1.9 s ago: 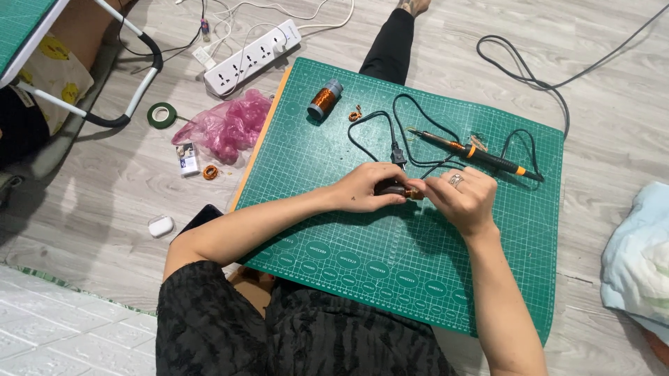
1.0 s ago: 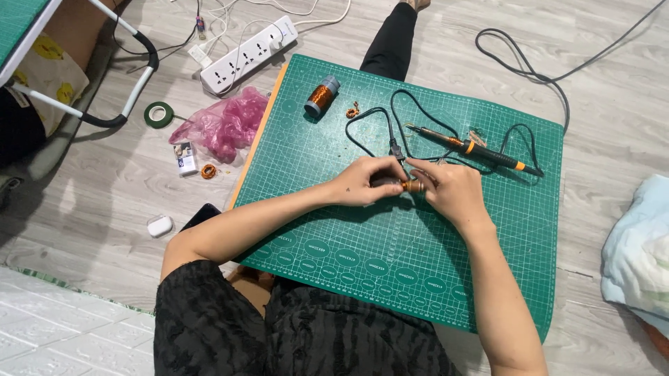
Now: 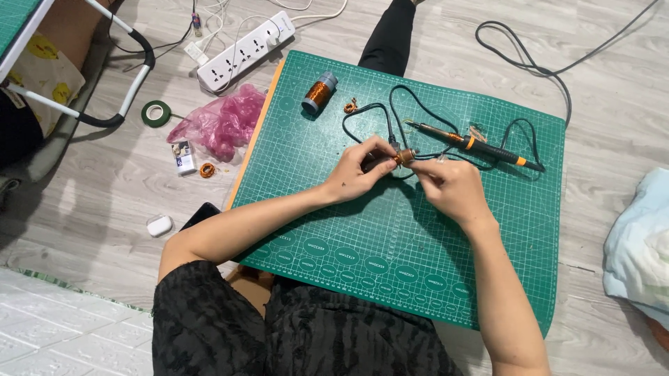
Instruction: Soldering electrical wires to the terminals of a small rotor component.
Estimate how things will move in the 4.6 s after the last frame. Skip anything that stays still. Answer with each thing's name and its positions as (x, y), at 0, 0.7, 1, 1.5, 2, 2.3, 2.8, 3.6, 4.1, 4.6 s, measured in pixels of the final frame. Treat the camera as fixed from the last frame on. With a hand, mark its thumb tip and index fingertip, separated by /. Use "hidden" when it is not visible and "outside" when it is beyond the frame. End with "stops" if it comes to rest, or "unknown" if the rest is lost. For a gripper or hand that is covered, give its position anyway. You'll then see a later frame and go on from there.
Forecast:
brown rotor with copper windings: (385, 161) (393, 188) (386, 174) (384, 161) (391, 187) (390, 191) (392, 189) (379, 159) (374, 163) (365, 146)
left hand: (395, 162)/(396, 155) (402, 197)/(409, 174) (402, 183)/(405, 171) (395, 160)/(398, 153) (403, 198)/(409, 173) (403, 204)/(410, 169) (403, 200)/(403, 184) (390, 156)/(390, 148) (393, 169)/(393, 155) (383, 146)/(379, 139)
right hand: (422, 169)/(414, 168) (413, 166)/(419, 170) (414, 166)/(421, 172) (421, 169)/(418, 171) (411, 168)/(419, 166) (413, 165)/(420, 166) (409, 167)/(422, 169) (411, 172)/(405, 171) (449, 159)/(434, 136) (459, 159)/(461, 137)

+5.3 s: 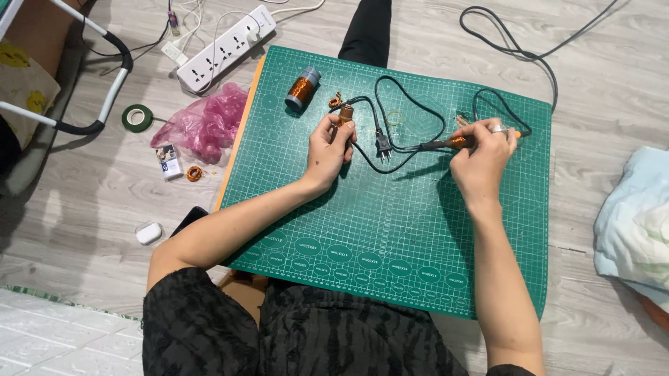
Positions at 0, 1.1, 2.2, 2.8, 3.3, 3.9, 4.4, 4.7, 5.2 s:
brown rotor with copper windings: (341, 134) (338, 131) (330, 128) (353, 154) (329, 129) (350, 143) (357, 162) (352, 161) (356, 173)
black and orange soldering iron: (469, 140) (480, 120) (454, 139) (451, 150) (408, 182) (433, 143) (413, 156) (413, 169) (414, 183)
left hand: (349, 123)/(351, 125) (346, 120)/(347, 123) (333, 104)/(343, 109) (362, 139)/(365, 141) (328, 103)/(333, 107) (362, 139)/(364, 135) (374, 166)/(373, 173) (367, 153)/(368, 164) (375, 179)/(365, 172)
right hand: (469, 150)/(454, 138) (471, 129)/(495, 100) (454, 151)/(444, 128) (441, 159)/(435, 134) (407, 193)/(397, 180) (424, 150)/(422, 125) (402, 160)/(400, 139) (404, 176)/(396, 164) (391, 187)/(406, 180)

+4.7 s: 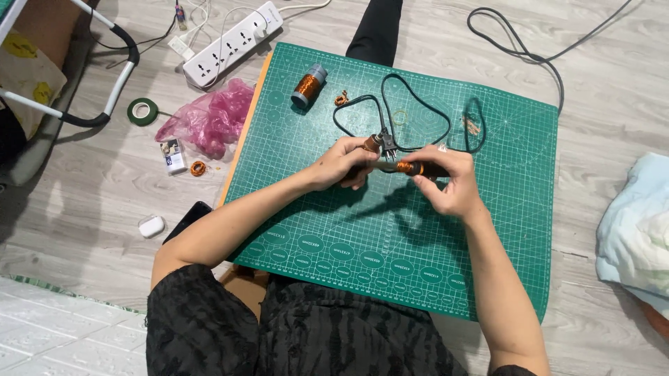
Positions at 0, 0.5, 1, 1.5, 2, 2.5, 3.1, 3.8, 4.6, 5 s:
brown rotor with copper windings: (359, 159) (363, 172) (355, 157) (342, 151) (342, 146) (359, 178) (350, 157) (354, 156) (374, 214) (358, 162)
black and orange soldering iron: (422, 168) (423, 183) (441, 145) (410, 190) (407, 190) (426, 167) (421, 177) (419, 180) (425, 168) (418, 177)
left hand: (374, 152)/(375, 162) (381, 178)/(371, 171) (382, 156)/(372, 166) (350, 113)/(351, 133) (352, 118)/(352, 134) (388, 175)/(375, 187) (368, 136)/(370, 149) (381, 154)/(377, 165) (400, 216)/(391, 212) (383, 163)/(374, 166)
right hand: (411, 175)/(403, 163) (397, 186)/(412, 179) (428, 142)/(430, 142) (387, 198)/(389, 190) (385, 196)/(390, 190) (407, 165)/(414, 161) (402, 174)/(402, 174) (404, 180)/(401, 178) (402, 170)/(405, 157) (401, 183)/(403, 173)

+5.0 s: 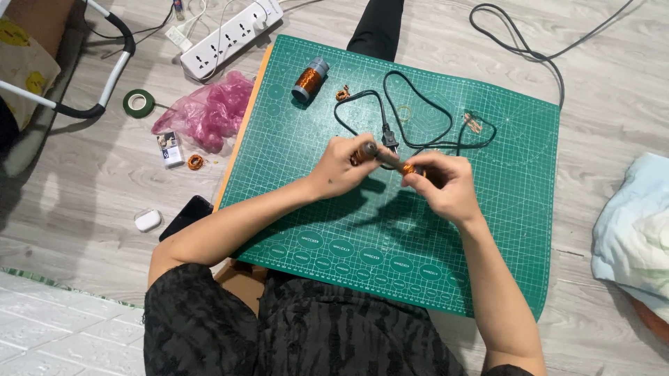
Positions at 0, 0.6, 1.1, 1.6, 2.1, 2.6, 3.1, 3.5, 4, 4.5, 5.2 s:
brown rotor with copper windings: (360, 157) (368, 184) (358, 165) (360, 166) (360, 168) (347, 147) (366, 182) (348, 136) (339, 139) (356, 146) (300, 105)
black and orange soldering iron: (421, 172) (427, 175) (426, 160) (432, 179) (434, 157) (418, 181) (445, 151) (435, 180) (450, 158) (460, 160) (484, 158)
left hand: (386, 158)/(376, 161) (394, 188)/(382, 184) (388, 161)/(377, 172) (388, 167)/(374, 179) (387, 165)/(377, 176) (358, 117)/(356, 138) (395, 183)/(382, 191) (375, 129)/(369, 146) (345, 104)/(350, 129) (378, 139)/(363, 150) (302, 74)/(309, 88)
right hand: (404, 178)/(405, 168) (405, 172)/(410, 168) (415, 156)/(411, 156) (410, 178)/(416, 175) (414, 149)/(416, 149) (396, 180)/(404, 178) (426, 142)/(432, 141) (420, 178)/(416, 178) (421, 150)/(435, 151) (466, 144)/(450, 151) (463, 133)/(480, 151)

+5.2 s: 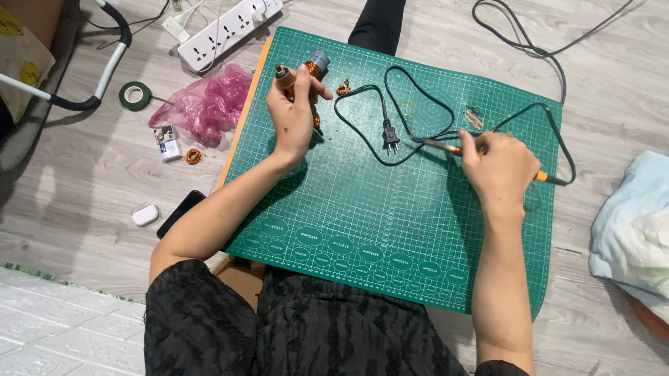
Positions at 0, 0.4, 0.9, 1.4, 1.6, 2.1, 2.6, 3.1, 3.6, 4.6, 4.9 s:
brown rotor with copper windings: (300, 101) (340, 122) (361, 153) stops
left hand: (303, 70)/(310, 84) (361, 109)/(362, 129) (381, 132)/(378, 150) (377, 129)/(375, 147) (373, 124)/(372, 140) (370, 119)/(367, 135) (373, 122)/(372, 136) stops
right hand: (464, 132)/(481, 150) (477, 125)/(482, 147) (450, 125)/(449, 132) (399, 168)/(394, 162) (413, 155)/(402, 156) (450, 141)/(434, 140) (461, 134)/(446, 131) stops

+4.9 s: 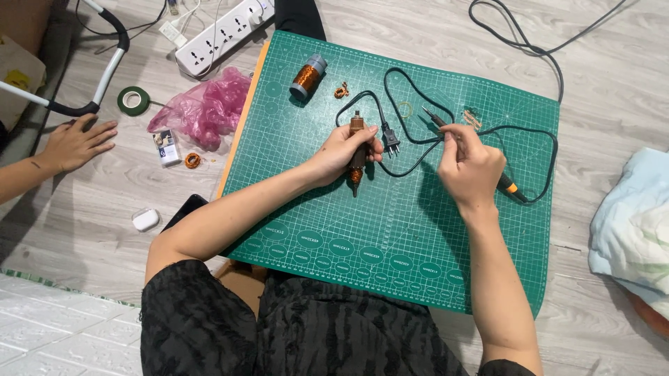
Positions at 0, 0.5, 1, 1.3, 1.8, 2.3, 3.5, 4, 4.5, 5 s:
brown rotor with copper windings: (358, 154) (359, 151) (358, 149) (359, 150) (364, 154) (362, 156) (362, 155) (360, 154) (345, 139) (350, 124)
left hand: (375, 125)/(369, 142) (378, 134)/(373, 137) (372, 137)/(373, 127) (371, 138)/(375, 129) (378, 146)/(383, 136) (374, 149)/(382, 137) (374, 146)/(381, 135) (372, 147)/(379, 135) (366, 142)/(363, 144) (366, 126)/(363, 123)
right hand: (456, 135)/(442, 134) (471, 137)/(453, 129) (504, 135)/(487, 122) (529, 134)/(522, 119) (408, 158)/(402, 132) (446, 127)/(434, 117) (395, 169)/(387, 135) (427, 140)/(415, 140) (457, 133)/(437, 129) (459, 133)/(445, 127)

